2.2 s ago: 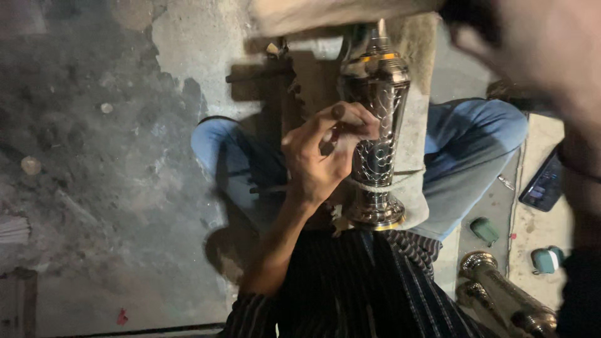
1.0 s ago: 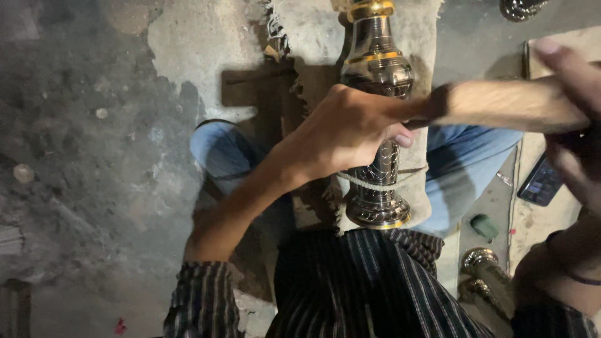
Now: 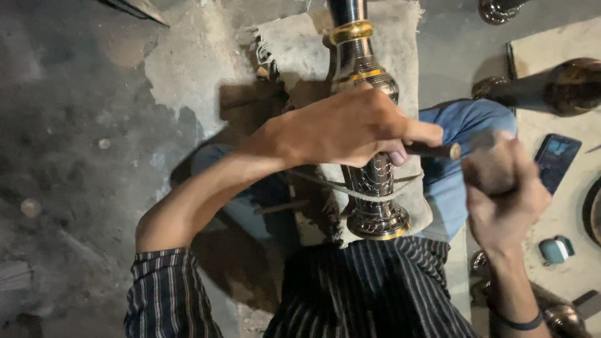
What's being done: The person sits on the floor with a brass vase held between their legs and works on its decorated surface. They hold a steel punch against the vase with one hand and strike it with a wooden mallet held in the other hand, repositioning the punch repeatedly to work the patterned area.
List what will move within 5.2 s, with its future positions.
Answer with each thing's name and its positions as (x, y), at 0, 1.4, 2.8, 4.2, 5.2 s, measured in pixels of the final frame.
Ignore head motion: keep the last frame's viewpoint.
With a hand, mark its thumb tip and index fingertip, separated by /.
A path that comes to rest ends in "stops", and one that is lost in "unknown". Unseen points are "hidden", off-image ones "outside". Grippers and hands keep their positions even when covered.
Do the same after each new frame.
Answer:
steel punch: (427, 150) (354, 104) (400, 109) (409, 124) (439, 133)
wooden mallet: (492, 165) (508, 93) (525, 67) (481, 117) (520, 135)
left hand: (402, 145)/(452, 142) (368, 117)/(361, 107) (373, 127)/(397, 106) (384, 124)/(402, 119) (393, 114)/(461, 108)
right hand: (474, 170)/(514, 153) (453, 108)/(470, 112) (492, 90)/(478, 59) (505, 150)/(510, 113) (461, 149)/(484, 133)

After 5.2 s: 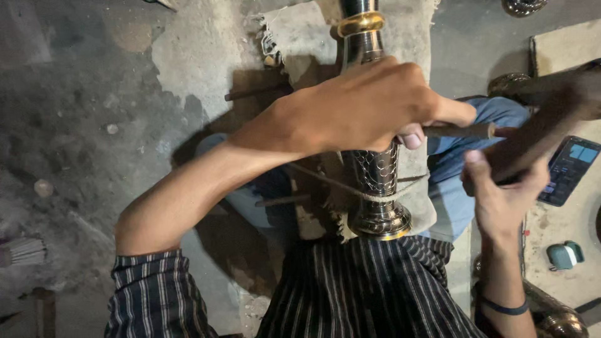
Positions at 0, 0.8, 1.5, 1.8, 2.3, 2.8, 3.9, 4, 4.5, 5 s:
steel punch: (449, 131) (447, 133) (398, 86) (398, 80) (451, 134) (452, 163) (433, 114) (427, 111) (391, 107) (362, 125)
wooden mallet: (535, 136) (516, 137) (493, 54) (495, 69) (516, 139) (551, 184) (574, 103) (576, 117) (542, 24) (395, 77)
left hand: (402, 109)/(474, 106) (409, 101)/(476, 107) (391, 93)/(403, 66) (394, 89)/(402, 65) (410, 138)/(466, 122) (421, 149)/(456, 146) (410, 118)/(430, 107) (410, 121)/(432, 102) (374, 127)/(389, 108) (356, 129)/(364, 125)
right hand: (471, 148)/(498, 132) (499, 157)/(554, 126) (526, 85)/(532, 52) (514, 117)/(540, 63) (460, 159)/(484, 146) (478, 174)/(520, 167) (529, 125)/(539, 127) (538, 116)/(538, 121) (480, 80)/(452, 31) (445, 75)/(401, 27)

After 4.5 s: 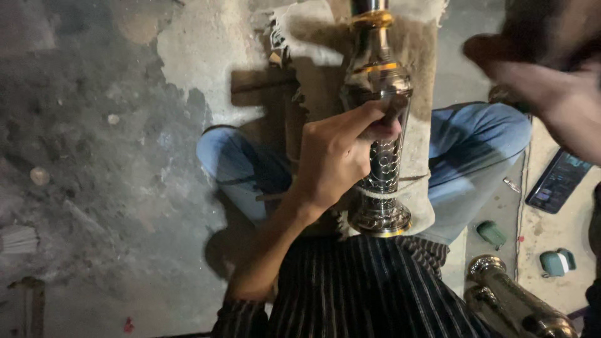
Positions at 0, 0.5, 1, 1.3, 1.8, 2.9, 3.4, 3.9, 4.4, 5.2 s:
steel punch: (394, 109) (365, 125) (346, 126) (374, 113) (376, 113) (387, 101) (402, 99) (415, 102) (286, 58) (376, 89)
wooden mallet: (545, 33) (399, 79) (525, 73) (524, 100) (407, 71) (442, 65) (536, 43) (461, 76) (377, 229) (536, 74)
left hand: (376, 128)/(392, 110) (358, 129)/(367, 126) (376, 129)/(370, 126) (375, 125)/(375, 104) (377, 118)/(380, 113) (375, 118)/(385, 99) (389, 120)/(403, 98) (390, 118)/(403, 100) (311, 65)/(300, 55) (381, 102)/(382, 84)
right hand: (482, 85)/(457, 37) (448, 80)/(407, 31) (466, 83)/(533, 38) (475, 92)/(513, 75) (487, 93)/(437, 38) (498, 94)/(475, 26) (523, 92)/(528, 51) (497, 132)/(506, 70) (420, 243)/(416, 215) (462, 94)/(501, 70)

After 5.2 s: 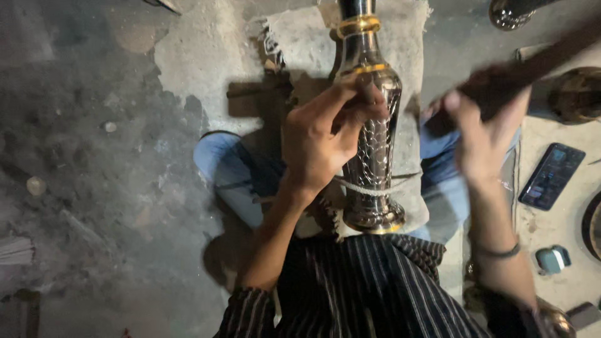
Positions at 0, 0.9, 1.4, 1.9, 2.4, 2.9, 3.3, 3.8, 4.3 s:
steel punch: (368, 92) (375, 84) (416, 94) (443, 106) (448, 130) (451, 121) (442, 103) (383, 85) (343, 86)
wooden mallet: (521, 75) (447, 12) (482, 63) (537, 95) (552, 156) (565, 151) (574, 93) (480, 15) (496, 129)
left hand: (374, 105)/(373, 87) (378, 105)/(381, 80) (391, 112)/(408, 87) (403, 114)/(452, 89) (408, 123)/(472, 110) (411, 104)/(479, 97) (407, 99)/(452, 81) (368, 93)/(372, 72) (372, 108)/(362, 98)
right hand: (452, 96)/(488, 72) (491, 58)/(479, 27) (497, 103)/(502, 40) (467, 123)/(499, 106) (512, 143)/outside (538, 128)/(592, 123) (544, 117)/(547, 97) (464, 61)/(472, 2) (448, 114)/(468, 112)

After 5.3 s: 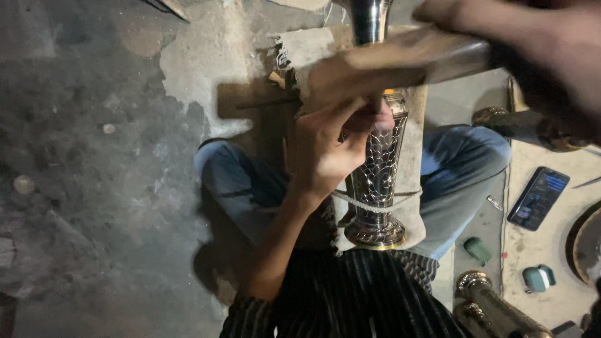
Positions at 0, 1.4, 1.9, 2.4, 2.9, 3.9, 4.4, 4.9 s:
steel punch: (374, 103) (440, 121) (442, 140) (422, 113) (371, 103) (359, 113) (345, 115) (345, 117)
wooden mallet: (408, 62) (549, 134) (556, 156) (511, 87) (461, 10) (386, 67) (348, 80) (324, 93)
left hand: (377, 116)/(379, 102) (405, 132)/(446, 109) (412, 124)/(461, 113) (397, 117)/(426, 103) (373, 115)/(377, 112) (372, 123)/(370, 126) (370, 123)/(360, 117) (367, 123)/(357, 120)
right hand: (469, 61)/(430, 11) (496, 134)/(542, 104) (522, 140)/(571, 127) (572, 109)/(561, 105) (466, 55)/(447, 33) (451, 58)/(440, 23) (427, 60)/(420, 20) (430, 64)/(429, 19)

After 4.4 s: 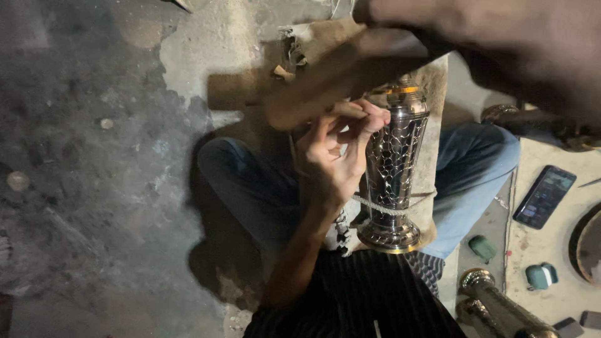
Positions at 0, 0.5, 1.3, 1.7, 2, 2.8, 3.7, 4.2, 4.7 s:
steel punch: (353, 112) (354, 114) (436, 107) (435, 123) (428, 116) (408, 99) (374, 102) (365, 108) (384, 109)
wooden mallet: (357, 75) (331, 88) (538, 52) (551, 97) (564, 82) hidden (412, 54) (390, 56) (443, 69)
left hand: (379, 120)/(369, 114) (376, 120)/(366, 117) (412, 105)/(442, 88) (396, 112)/(441, 107) (399, 119)/(421, 112) (401, 114)/(418, 102) (385, 116)/(381, 111) (371, 118)/(373, 107) (380, 120)/(396, 106)
right hand: (440, 55)/(435, 14) (442, 59)/(443, 13) (496, 89)/(531, 37) (558, 94)/(556, 97) (555, 87)/(555, 86) (507, 64)/(515, 45) (495, 63)/(503, 26) (489, 70)/(499, 22) (482, 79)/(492, 22)

